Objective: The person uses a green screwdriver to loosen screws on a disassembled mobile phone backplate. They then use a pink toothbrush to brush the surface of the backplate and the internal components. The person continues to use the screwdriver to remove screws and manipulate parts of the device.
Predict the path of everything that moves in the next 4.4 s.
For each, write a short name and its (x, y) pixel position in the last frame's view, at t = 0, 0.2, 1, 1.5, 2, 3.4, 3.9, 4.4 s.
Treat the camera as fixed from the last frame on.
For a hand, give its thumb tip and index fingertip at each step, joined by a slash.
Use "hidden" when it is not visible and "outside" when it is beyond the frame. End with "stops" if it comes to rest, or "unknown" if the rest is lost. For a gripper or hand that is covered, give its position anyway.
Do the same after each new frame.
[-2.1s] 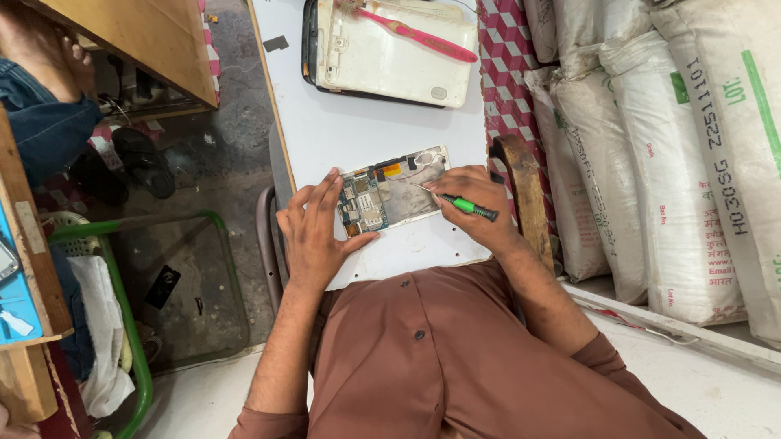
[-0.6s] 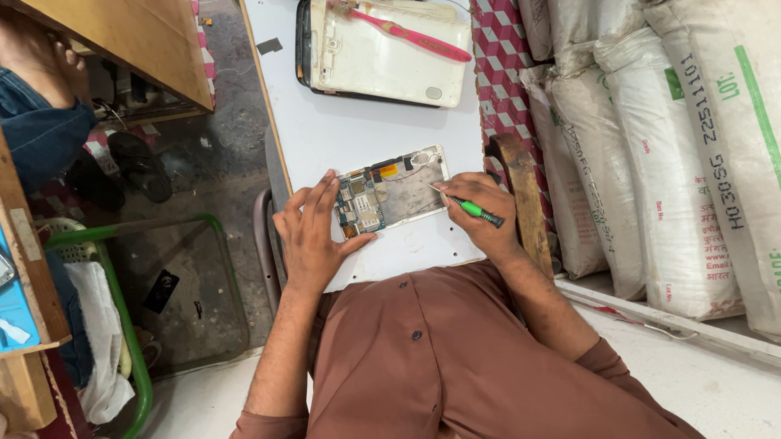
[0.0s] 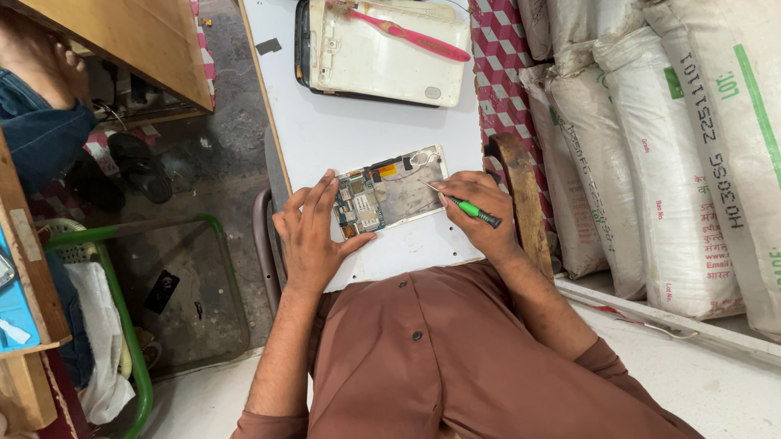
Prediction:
green and black screwdriver: (467, 207) (482, 203) (458, 282) (462, 279) (536, 217) (501, 207) (489, 212) (467, 216)
left hand: (376, 243)/(334, 183) (376, 243)/(333, 184) (391, 249)/(375, 224) (379, 248)/(377, 241) (335, 226)/(330, 224) (240, 206)/(230, 201) (231, 206)/(199, 199) (385, 247)/(330, 174)
right hand: (444, 199)/(439, 187) (453, 197)/(450, 184) (420, 270)/(423, 258) (425, 270)/(425, 260) (508, 200)/(509, 188) (480, 195)/(476, 178) (467, 200)/(468, 184) (443, 204)/(444, 193)

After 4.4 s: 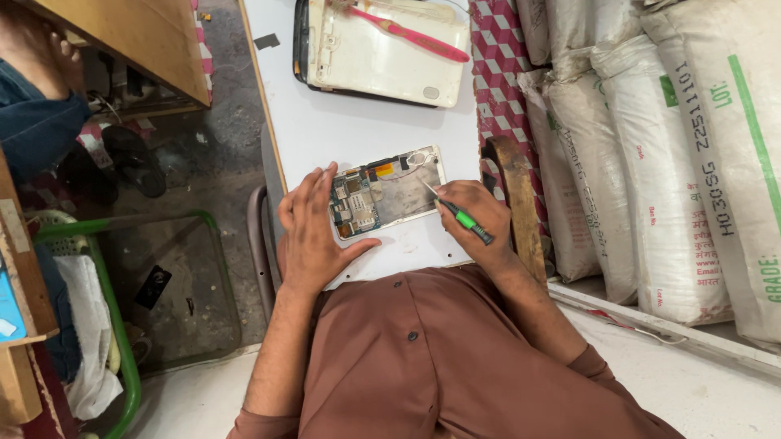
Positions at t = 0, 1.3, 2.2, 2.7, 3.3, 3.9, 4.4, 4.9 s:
green and black screwdriver: (463, 217) (468, 220) (478, 210) (482, 211) (483, 212) (482, 210) (472, 213) (474, 212)
left hand: (381, 246)/(328, 172) (379, 231)/(343, 168) (378, 233)/(346, 174) stops
right hand: (438, 205)/(440, 193) (452, 208)/(446, 193) (452, 194)/(454, 183) (452, 197)/(455, 191) (452, 197)/(454, 194) (452, 200)/(453, 195) (444, 199)/(444, 194) (444, 199)/(443, 194)

